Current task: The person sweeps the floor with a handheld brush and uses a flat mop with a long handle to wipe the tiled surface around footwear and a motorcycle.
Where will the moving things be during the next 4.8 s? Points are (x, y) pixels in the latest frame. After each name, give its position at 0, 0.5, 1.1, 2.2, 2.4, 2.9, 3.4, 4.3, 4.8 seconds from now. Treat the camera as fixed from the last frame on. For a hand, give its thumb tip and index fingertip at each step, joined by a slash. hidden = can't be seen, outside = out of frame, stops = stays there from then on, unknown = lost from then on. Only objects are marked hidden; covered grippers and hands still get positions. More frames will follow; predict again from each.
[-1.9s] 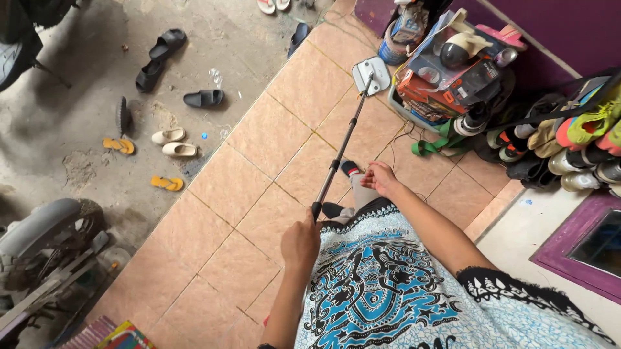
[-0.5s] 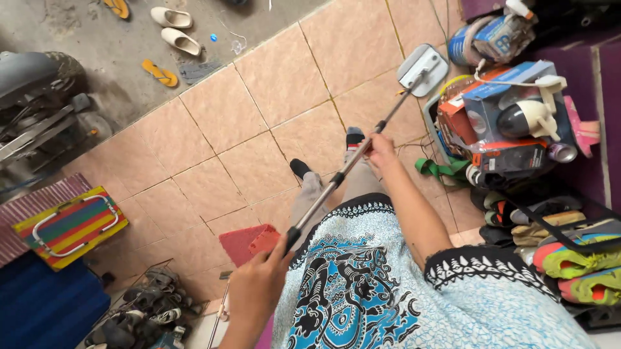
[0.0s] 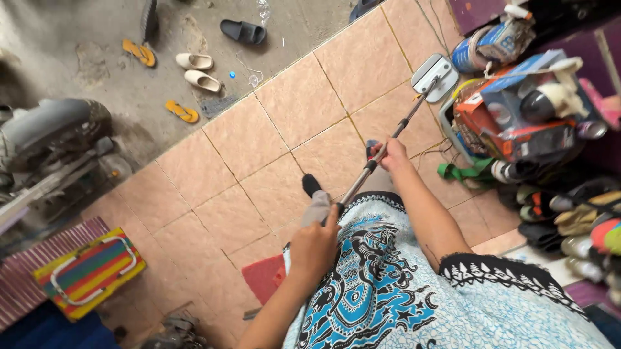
flat mop with long metal handle: (399, 130) (334, 147) (323, 128) (312, 131) (305, 131) (300, 150) (297, 134) (272, 111) (298, 82)
left hand: (338, 228)/(334, 207) (232, 248)/(246, 224) (256, 211)/(260, 192) (260, 205)/(264, 188) (249, 202)/(254, 182) (213, 254)/(219, 230) (201, 226)/(204, 212) (152, 189)/(134, 177) (205, 163)/(190, 164)
right hand: (387, 135)/(381, 140) (326, 154)/(322, 158) (317, 168)/(316, 165) (310, 179)/(318, 173) (322, 192)/(324, 192) (286, 159)/(294, 159) (277, 155)/(289, 149) (244, 138)/(264, 130) (275, 115)/(301, 107)

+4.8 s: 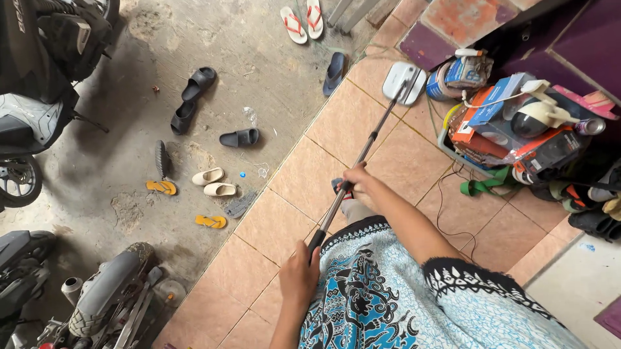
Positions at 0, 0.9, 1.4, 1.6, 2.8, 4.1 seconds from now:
flat mop with long metal handle: (369, 144) (370, 202) (395, 214) (386, 238) (397, 220) (386, 240)
left hand: (318, 250)/(305, 255) (288, 335)/(302, 306) (320, 331)/(330, 307) outside/(317, 342) outside/(335, 342) outside
right hand: (346, 178)/(365, 163) (340, 229)/(350, 215) (366, 227)/(373, 221) (355, 250)/(363, 240) (366, 241)/(388, 224) (360, 262)/(380, 242)

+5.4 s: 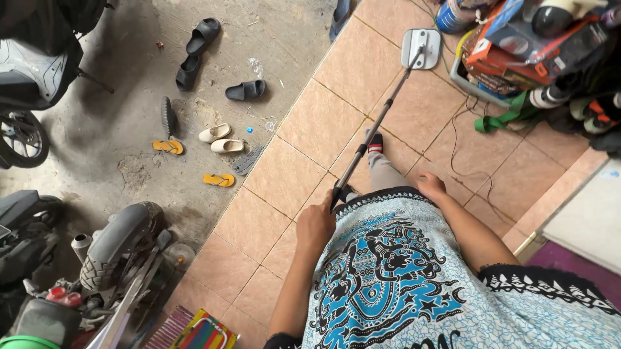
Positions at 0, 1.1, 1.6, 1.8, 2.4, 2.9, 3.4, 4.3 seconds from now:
flat mop with long metal handle: (383, 111) (358, 144) (364, 155) (372, 184) (351, 182) (377, 144) (360, 198) (390, 146)
left hand: (330, 213)/(330, 190) (305, 236)/(300, 213) (322, 250)/(319, 228) (331, 288)/(324, 262) (302, 283)/(298, 263) (331, 234)/(329, 211) (305, 312)/(307, 281) (352, 242)/(345, 222)
right hand: (415, 180)/(418, 173) (400, 230)/(399, 222) (382, 223)/(387, 208) (353, 221)/(346, 197) (372, 204)/(374, 185) (410, 226)/(418, 212) (343, 224)/(329, 202) (417, 227)/(417, 214)

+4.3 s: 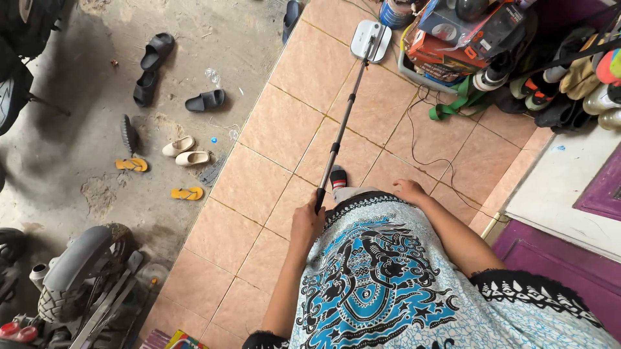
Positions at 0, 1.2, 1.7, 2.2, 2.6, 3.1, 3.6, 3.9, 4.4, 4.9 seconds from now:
flat mop with long metal handle: (348, 108) (348, 95) (348, 86) (338, 145) (333, 160) (331, 129) (317, 178) (304, 224) (305, 228) (340, 182)
left hand: (322, 209)/(315, 191) (319, 200)/(314, 186) (310, 174)/(307, 159) (292, 260)/(298, 235) (292, 284)/(292, 259) (290, 229)/(286, 210) (272, 287)/(271, 264) outside/(243, 324) (253, 332)/(249, 316) (318, 268)/(311, 247)
right hand: (390, 193)/(390, 181) (360, 145)/(353, 124) (383, 179)/(382, 162) (327, 186)/(318, 174) (324, 194)/(324, 190) (346, 189)/(336, 175) (348, 229)/(340, 218) (337, 243)/(337, 240) (301, 247)/(300, 244) (342, 247)/(342, 240)

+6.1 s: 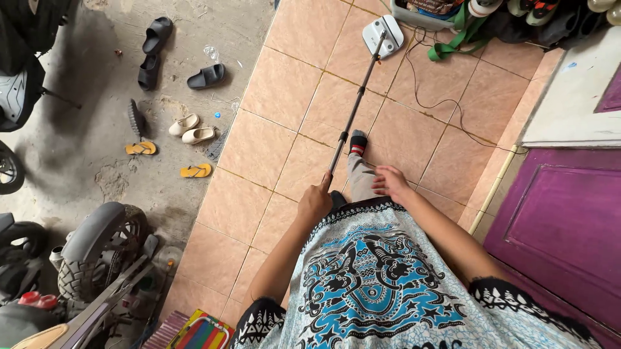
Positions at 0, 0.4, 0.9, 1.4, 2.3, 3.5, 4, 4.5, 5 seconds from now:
flat mop with long metal handle: (358, 100) (344, 127) (333, 154) (354, 127) (363, 135) (374, 135) (356, 167) (385, 139) (407, 113)
left hand: (327, 193)/(329, 169) (303, 243)/(308, 207) (283, 280)/(283, 245) (293, 227)/(301, 196) (299, 236)/(294, 217) (301, 234)/(296, 217) (296, 266)/(294, 250) (325, 220)/(320, 206) (332, 198)/(327, 178)
right hand: (379, 171)/(377, 168) (357, 166)/(359, 169) (311, 187)/(333, 172) (330, 151)/(345, 133) (340, 159)/(350, 171) (342, 158)/(341, 161) (335, 189)/(331, 197) (372, 183)/(369, 185) (392, 163)/(390, 162)

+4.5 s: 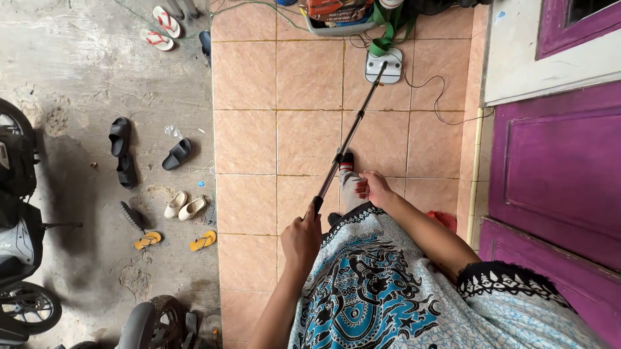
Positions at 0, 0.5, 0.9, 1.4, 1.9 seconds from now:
flat mop with long metal handle: (355, 125) (370, 96) (367, 129) (365, 132) (381, 102)
left hand: (318, 216)/(311, 204) (320, 194)/(311, 175) (307, 250)/(302, 227) (315, 235)/(303, 223) (339, 198)/(328, 182)
right hand: (361, 173)/(359, 175) (376, 149)/(375, 148) (346, 144)/(346, 150) (353, 147)/(367, 140) (391, 147)/(392, 144)

